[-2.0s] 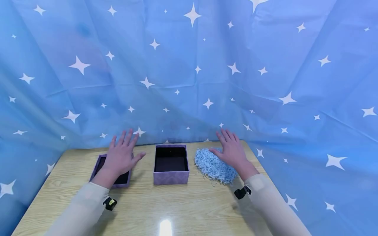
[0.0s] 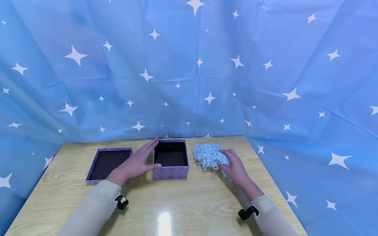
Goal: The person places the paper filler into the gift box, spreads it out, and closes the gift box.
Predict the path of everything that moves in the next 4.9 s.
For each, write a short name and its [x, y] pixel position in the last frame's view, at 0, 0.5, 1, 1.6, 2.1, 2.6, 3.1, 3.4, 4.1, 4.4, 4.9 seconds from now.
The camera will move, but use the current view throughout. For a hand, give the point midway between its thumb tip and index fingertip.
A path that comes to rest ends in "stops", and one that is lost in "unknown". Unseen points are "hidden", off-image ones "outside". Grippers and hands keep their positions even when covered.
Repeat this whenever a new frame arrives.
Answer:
light blue shredded paper filler: [211, 157] [212, 154] [209, 148] [199, 146] [190, 146] [183, 147] [178, 145] [175, 147] [169, 150] [166, 152] [164, 155]
right hand: [224, 158] [226, 150] [222, 140] [209, 136] [193, 137] [182, 140] [174, 144] [174, 146] [178, 147] [170, 152] [173, 155]

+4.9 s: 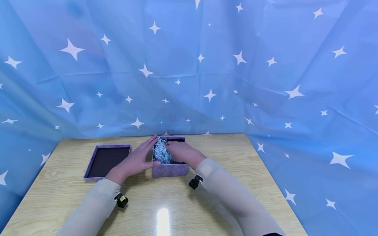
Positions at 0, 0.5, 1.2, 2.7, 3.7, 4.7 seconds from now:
right hand: [172, 153] [170, 150] [166, 155] [163, 156] [170, 152] [162, 156]

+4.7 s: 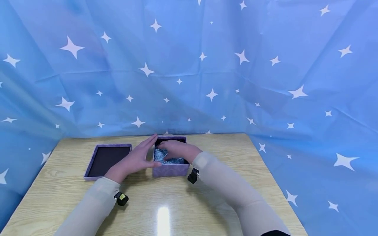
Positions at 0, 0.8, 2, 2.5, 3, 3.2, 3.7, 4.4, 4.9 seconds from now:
light blue shredded paper filler: [164, 157] [167, 158] [164, 156] [168, 155] [167, 156] [166, 157] [170, 157] [169, 159] [173, 157]
right hand: [163, 155] [166, 158] [170, 153] [173, 154] [173, 159] [172, 159] [167, 154] [163, 157] [164, 157]

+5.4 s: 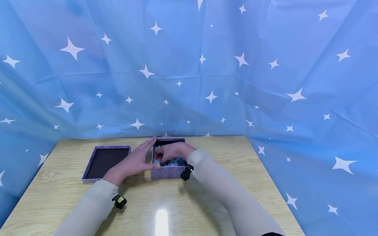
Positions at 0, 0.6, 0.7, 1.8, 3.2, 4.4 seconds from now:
light blue shredded paper filler: [171, 162] [167, 159] [165, 159] [170, 160] [160, 157] [162, 158]
right hand: [162, 164] [171, 160] [171, 161] [164, 155] [171, 160] [163, 158]

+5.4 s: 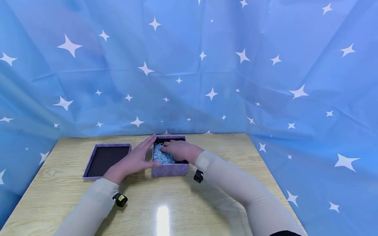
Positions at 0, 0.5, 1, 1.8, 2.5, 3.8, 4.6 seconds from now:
purple gift box lid with ribbon bow: [108, 161] [108, 161] [108, 161] [108, 162] [107, 162] [107, 153] [140, 149]
left hand: [163, 149] [163, 149] [148, 146] [100, 156] [99, 165] [96, 156] [131, 152]
right hand: [171, 152] [172, 151] [155, 148] [121, 163] [124, 163] [124, 156] [159, 151]

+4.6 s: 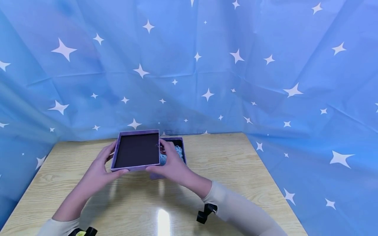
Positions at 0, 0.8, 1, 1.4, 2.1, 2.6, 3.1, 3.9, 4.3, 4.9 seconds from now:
purple gift box lid with ribbon bow: [136, 151] [162, 149] [166, 150] [172, 152] stops
left hand: [128, 155] [151, 154] [155, 155] [158, 159] [158, 159] [155, 158] [154, 152] [156, 150] [155, 149] [157, 155]
right hand: [156, 152] [180, 154] [184, 154] [191, 155] [191, 158] [193, 155] [194, 150] [197, 145] [195, 149] [192, 157]

